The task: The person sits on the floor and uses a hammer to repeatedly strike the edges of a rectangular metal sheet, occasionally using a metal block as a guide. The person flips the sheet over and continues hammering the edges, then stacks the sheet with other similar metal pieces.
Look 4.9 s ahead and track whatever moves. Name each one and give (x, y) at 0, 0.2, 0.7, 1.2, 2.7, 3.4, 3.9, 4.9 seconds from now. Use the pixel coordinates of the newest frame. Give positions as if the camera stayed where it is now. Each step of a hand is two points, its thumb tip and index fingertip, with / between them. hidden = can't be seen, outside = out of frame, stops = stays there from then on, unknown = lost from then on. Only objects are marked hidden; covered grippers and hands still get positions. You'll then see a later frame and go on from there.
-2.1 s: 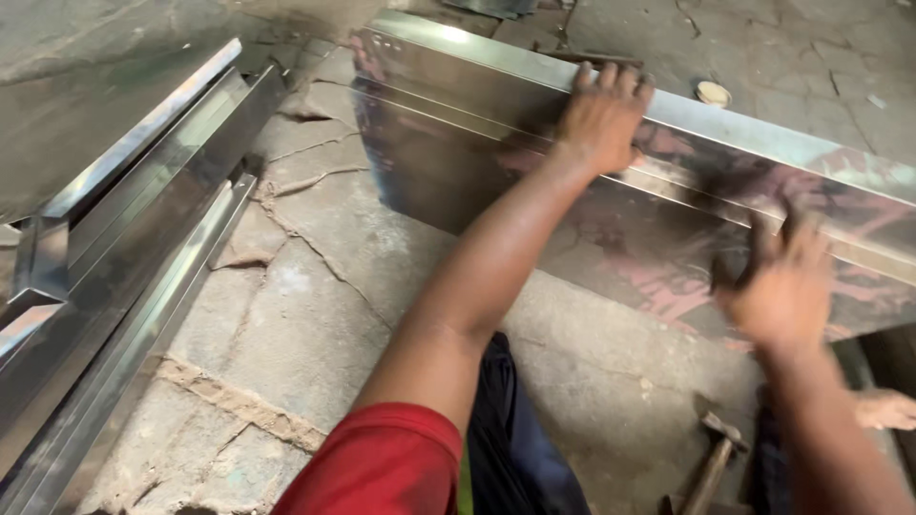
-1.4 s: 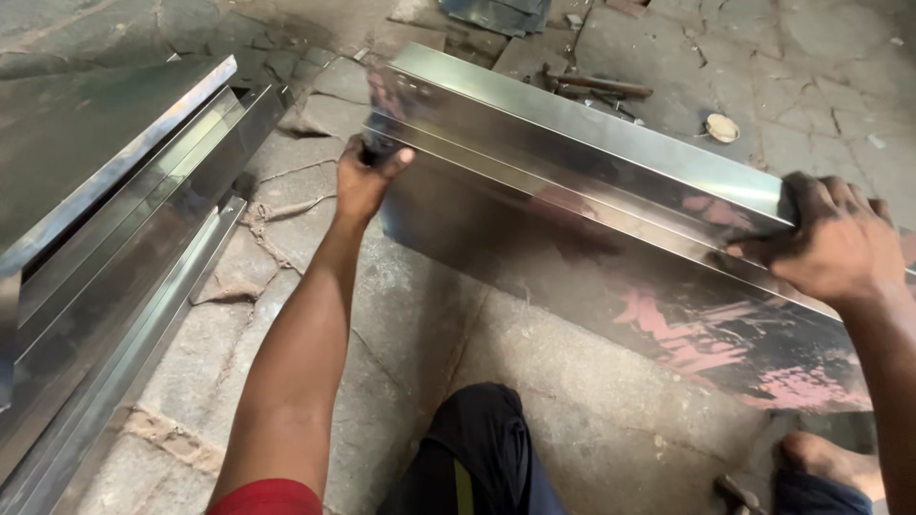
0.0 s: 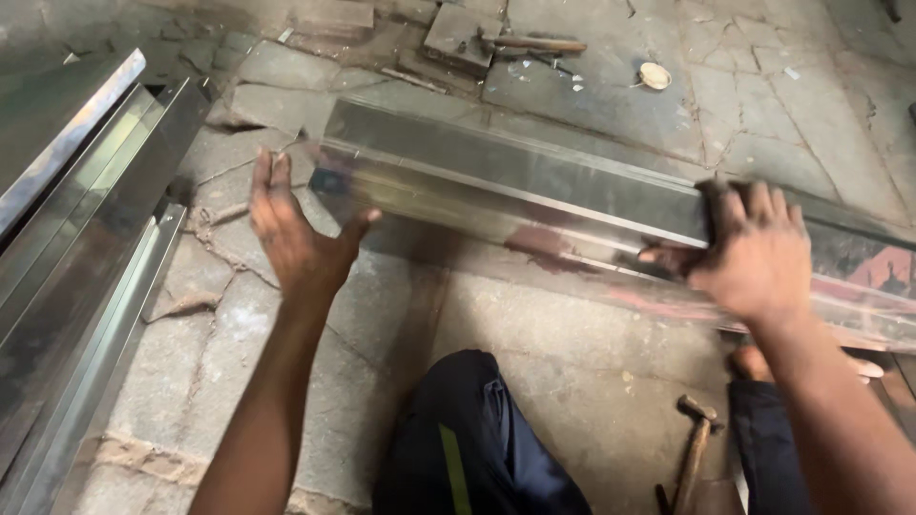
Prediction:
folded metal panel with pink paint marks: (630, 222) (626, 259) (655, 307) (694, 228) (558, 188) (596, 182) (519, 330) (531, 329)
left hand: (382, 213)/(288, 157) (423, 275)/(389, 176) (437, 283)/(438, 201) unknown
right hand: (638, 260)/(708, 182) (638, 306)/(705, 230) (622, 347)/(677, 268) (789, 275)/(869, 212) (758, 219)/(813, 136) (707, 189)/(751, 109) (626, 463)/(637, 431) (602, 488)/(638, 459)

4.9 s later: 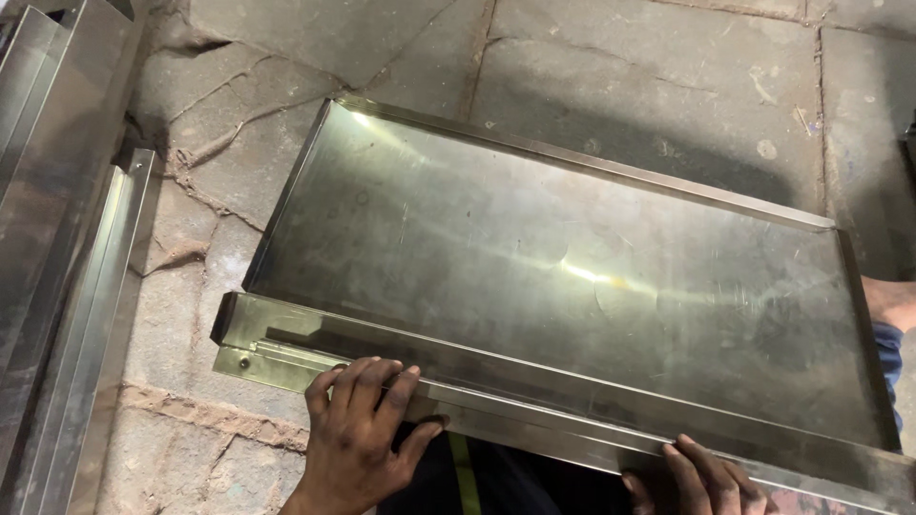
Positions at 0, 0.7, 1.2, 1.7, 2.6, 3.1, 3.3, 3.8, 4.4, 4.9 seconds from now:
folded metal panel with pink paint marks: (558, 308) (528, 317) (574, 353) (633, 195) (611, 145) (506, 130) (568, 127) (513, 136) (566, 160) (565, 173)
left hand: (440, 423)/(414, 367) (393, 421)/(382, 357) (364, 384)/(366, 325) (446, 155)/(418, 30) (554, 112)/outside (721, 130)/(747, 20) (762, 118)/(812, 12) (753, 150)/(835, 51) (798, 212)/(872, 92) (804, 199)/outside
right hand: (630, 472)/(673, 449) (717, 494)/(751, 475) (767, 497)/(797, 448) (808, 217)/(897, 115) (856, 223)/outside (521, 429)/(524, 395) (546, 463)/(556, 420) (757, 310)/(828, 269) (873, 221)/outside (879, 228)/outside

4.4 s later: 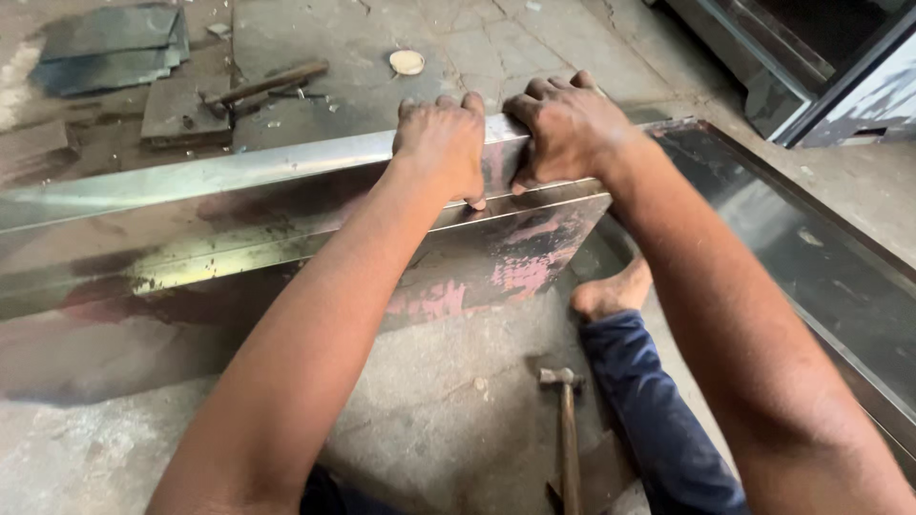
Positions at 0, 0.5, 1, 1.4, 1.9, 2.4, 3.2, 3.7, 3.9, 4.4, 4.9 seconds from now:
folded metal panel with pink paint marks: (293, 250) (292, 261) (287, 254) (291, 241) (274, 235) (360, 223) (304, 240) (292, 252) (277, 262) (350, 239) (334, 257)
left hand: (475, 207)/(461, 118) (473, 197)/(476, 109) (468, 168)/(473, 124) (444, 190)/(421, 120) (408, 172)/(398, 128) (328, 180)/(275, 116) (289, 205)/(211, 133) (304, 198)/(218, 159) (308, 205)/(233, 154) (364, 203)/(294, 149) (173, 247)/(89, 163)
right hand: (514, 191)/(518, 116) (519, 194)/(530, 104) (520, 176)/(531, 105) (478, 262)/(471, 215) (468, 288)/(471, 251) (479, 267)/(477, 226) (455, 269)/(459, 240) (476, 226)/(502, 177) (421, 205)/(439, 149) (432, 215)/(449, 138) (449, 213)/(468, 141)

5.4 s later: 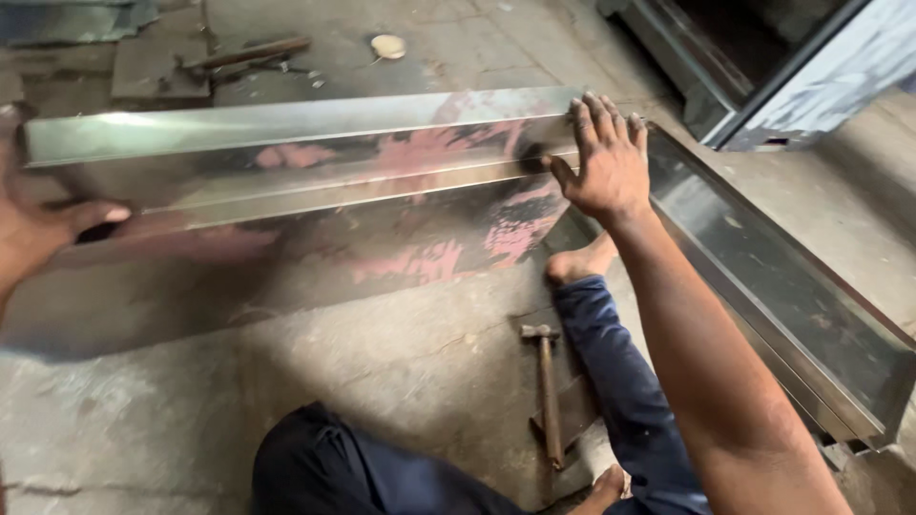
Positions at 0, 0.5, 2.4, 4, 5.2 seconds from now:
folded metal panel with pink paint marks: (308, 207) (324, 227) (730, 175) hidden hidden
left hand: (125, 207)/(70, 162) (142, 237)/(152, 241) unknown
right hand: (546, 152)/(582, 94) (563, 153)/(594, 100) (898, 269)/outside (593, 321)/(606, 286) unknown

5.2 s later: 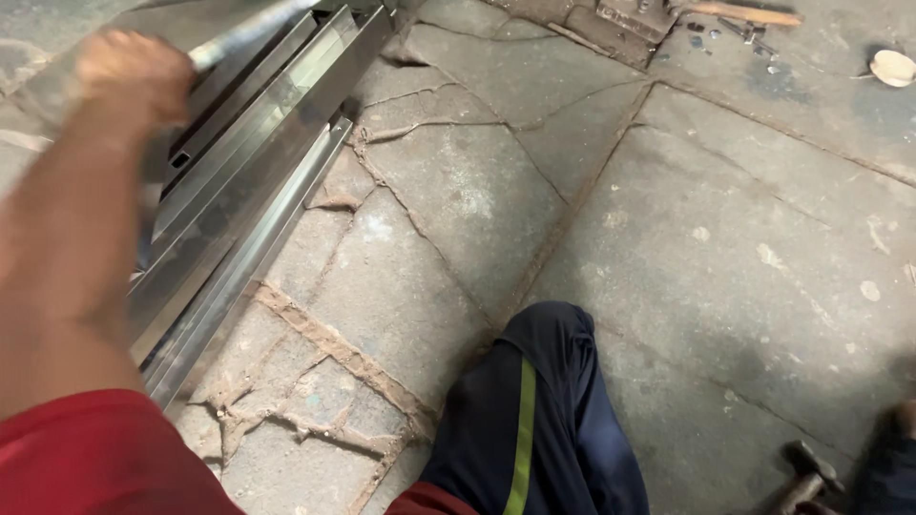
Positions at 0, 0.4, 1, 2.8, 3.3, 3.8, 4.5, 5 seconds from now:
stained greenish metal sheet with folded edges: (157, 36) (44, 89) (311, 161) (767, 117) (649, 171) (677, 189) (703, 193) (694, 195)
ball-peen hammer with wooden handle: (801, 489) hidden hidden (818, 504) (811, 472) (778, 476) (795, 471) (786, 417)
left hand: (201, 115)/(186, 93) (359, 122)/(339, 122) (460, 277)/(484, 244) (818, 164)/(900, 120) (558, 248)/(563, 216) (710, 370)/(699, 339) (726, 369)/(704, 344) (725, 375)/(702, 349)

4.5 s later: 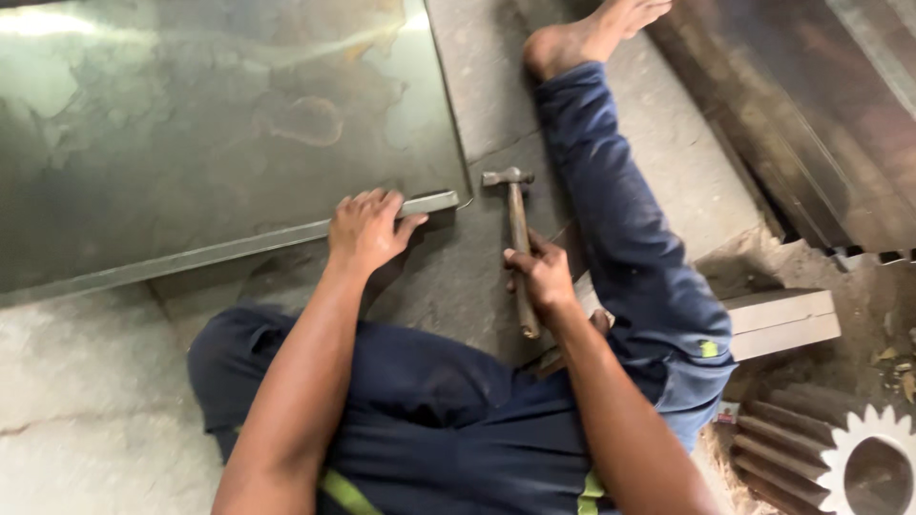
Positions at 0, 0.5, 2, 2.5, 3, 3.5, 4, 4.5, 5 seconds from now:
stained greenish metal sheet with folded edges: (186, 129) (182, 140) (201, 159) (170, 151) (202, 152) (224, 163) (231, 163) (217, 152) (197, 162)
ball-peen hammer with wooden handle: (518, 240) (470, 231) (447, 195) (438, 187) (431, 163) (433, 188) (435, 190) (421, 157) (417, 120)
left hand: (421, 216)/(391, 211) (424, 220)/(393, 217) (381, 176)/(351, 133) (382, 176)/(352, 134) (384, 182)/(356, 135) (382, 176)/(354, 130) (379, 175)/(353, 130) (379, 176)/(347, 133) (384, 184)/(350, 140)
right hand: (506, 255)/(511, 231) (488, 287)/(480, 229) (457, 241)/(445, 191) (445, 237)/(441, 194) (430, 208)/(442, 168) (437, 239)/(443, 193) (443, 238)/(439, 193) (432, 204)/(427, 160) (420, 171)/(418, 118)

